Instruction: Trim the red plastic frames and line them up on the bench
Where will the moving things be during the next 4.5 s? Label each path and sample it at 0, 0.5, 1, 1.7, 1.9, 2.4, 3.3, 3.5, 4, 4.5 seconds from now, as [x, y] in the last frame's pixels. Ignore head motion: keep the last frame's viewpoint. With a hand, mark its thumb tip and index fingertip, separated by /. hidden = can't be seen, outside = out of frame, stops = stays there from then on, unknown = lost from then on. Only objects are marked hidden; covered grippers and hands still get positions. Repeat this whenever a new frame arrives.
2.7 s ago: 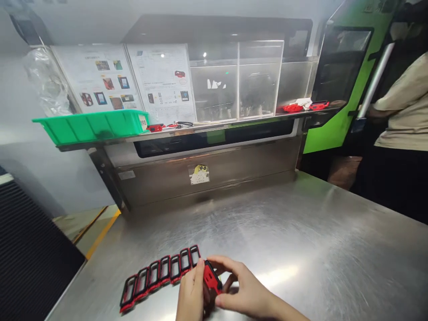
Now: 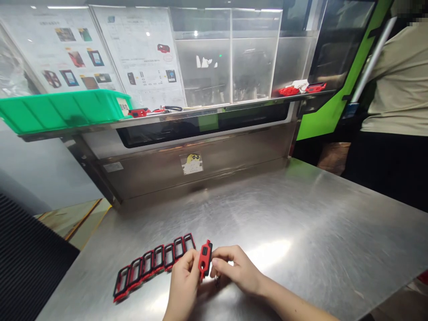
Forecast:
red and black plastic frame: [205, 260] [207, 261] [207, 261] [211, 257] [211, 257] [208, 258] [208, 259] [207, 261] [211, 261] [213, 259]
left hand: [206, 254]/[203, 271] [207, 254]/[203, 273] [204, 250]/[197, 274] [202, 248]/[203, 264] [204, 250]/[205, 271] [202, 250]/[203, 271] [204, 250]/[208, 276] [204, 249]/[208, 288] [209, 248]/[218, 281] [210, 254]/[221, 274]
right hand: [210, 261]/[209, 276] [209, 264]/[208, 273] [212, 271]/[202, 249] [209, 268]/[213, 269] [210, 265]/[216, 270] [208, 264]/[208, 265] [211, 247]/[215, 267] [210, 246]/[211, 272] [212, 244]/[218, 269] [213, 242]/[219, 268]

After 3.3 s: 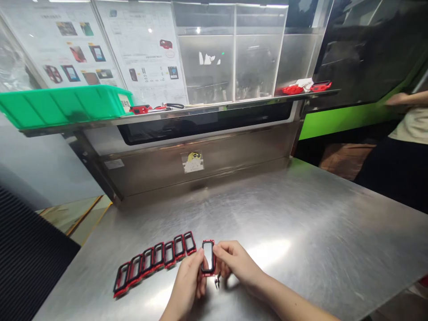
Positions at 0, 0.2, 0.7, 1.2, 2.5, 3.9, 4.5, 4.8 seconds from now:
red and black plastic frame: [208, 258] [207, 259] [211, 259] [213, 257] [206, 267] [202, 255] stops
small yellow-handled cutters: [217, 279] [217, 279] [217, 279] [217, 279] [217, 279] [211, 255] [211, 253] [211, 250]
left hand: [204, 249]/[208, 275] [204, 247]/[208, 286] [209, 247]/[218, 279] [210, 252]/[221, 272] [204, 248]/[210, 286] [201, 244]/[205, 264] [197, 243]/[205, 269] [195, 241]/[206, 267]
right hand: [211, 246]/[215, 266] [211, 244]/[211, 270] [212, 242]/[218, 268] [213, 241]/[219, 266] [212, 256]/[207, 253] [212, 263]/[210, 268] [210, 260]/[210, 257] [212, 258]/[210, 251]

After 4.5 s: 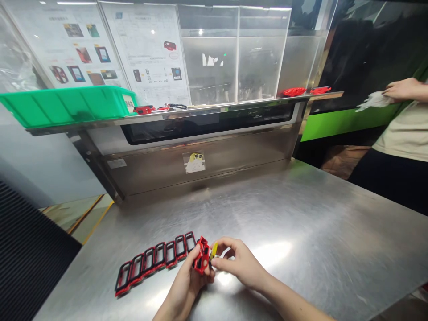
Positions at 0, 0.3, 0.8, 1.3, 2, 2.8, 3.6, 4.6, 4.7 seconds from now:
red and black plastic frame: [202, 256] [202, 257] [203, 258] [204, 259] [205, 258] [204, 259] [204, 258] [205, 265] [207, 267]
left hand: [199, 243]/[207, 269] [197, 241]/[207, 267] [201, 243]/[208, 271] [203, 244]/[210, 271] [200, 244]/[207, 276] [202, 243]/[208, 269] [202, 243]/[209, 271] [205, 249]/[203, 287] [206, 250]/[205, 289]
right hand: [212, 260]/[212, 258] [214, 259]/[211, 251] [210, 272]/[205, 262] [207, 270]/[204, 270] [214, 252]/[212, 259] [209, 270]/[206, 267] [208, 264]/[206, 275] [218, 241]/[213, 258] [217, 243]/[215, 265]

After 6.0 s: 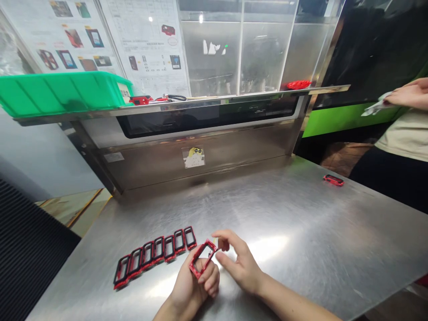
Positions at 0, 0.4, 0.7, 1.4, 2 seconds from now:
red and black plastic frame: [203, 259] [206, 253] [210, 276] [212, 285] [214, 285]
left hand: [204, 242]/[198, 282] [197, 252]/[208, 244] [199, 257]/[208, 266] [202, 258]/[208, 262] [210, 256]/[217, 278]
right hand: [215, 252]/[209, 245] [211, 259]/[213, 269] [215, 272]/[216, 289] [217, 278]/[217, 291] [221, 277]/[221, 288]

